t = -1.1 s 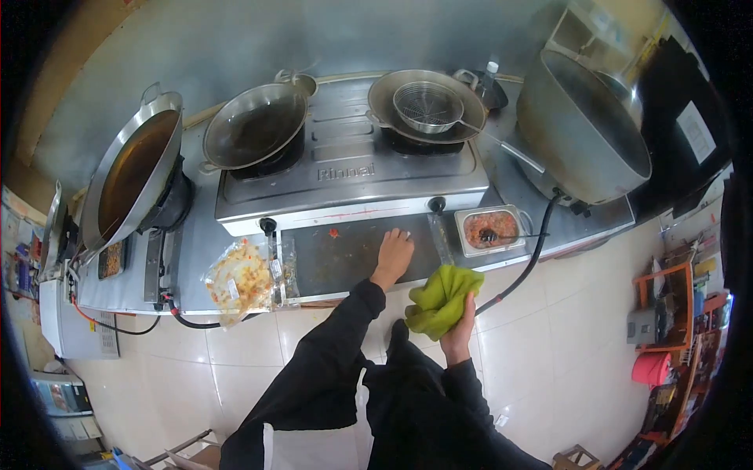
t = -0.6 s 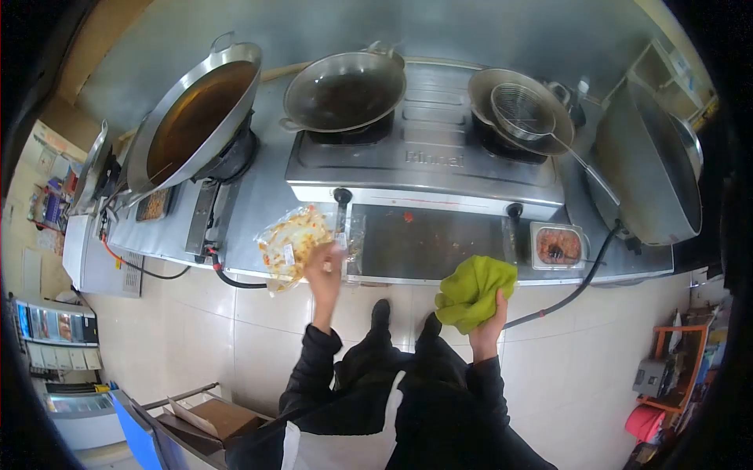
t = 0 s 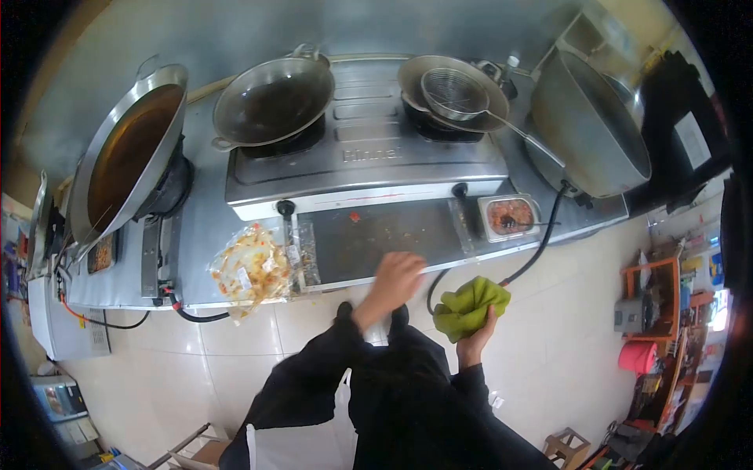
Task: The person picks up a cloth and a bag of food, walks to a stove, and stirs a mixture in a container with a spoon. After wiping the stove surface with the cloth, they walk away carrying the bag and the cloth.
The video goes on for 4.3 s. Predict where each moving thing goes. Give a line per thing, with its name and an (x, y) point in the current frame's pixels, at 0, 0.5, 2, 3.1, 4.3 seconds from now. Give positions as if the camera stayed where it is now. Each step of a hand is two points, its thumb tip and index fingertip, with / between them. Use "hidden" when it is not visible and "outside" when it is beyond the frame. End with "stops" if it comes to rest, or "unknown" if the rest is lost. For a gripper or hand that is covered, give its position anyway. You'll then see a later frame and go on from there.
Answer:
green cloth: (471, 308) (499, 330) (398, 323) (403, 341) outside
clear plastic bag with yellow-orange food: (249, 269) (249, 269) (249, 253) (242, 267) (599, 379)
small clear plastic wrapper: (461, 227) (467, 218) (288, 253) hidden hidden
left hand: (419, 276)/(422, 264) (471, 250)/(472, 247) (255, 274)/(257, 273) (252, 280)/(249, 280) (594, 408)/(596, 400)
right hand: (495, 309)/(484, 293) (521, 331)/(509, 318) (427, 316)/(412, 302) (431, 337)/(418, 325) outside

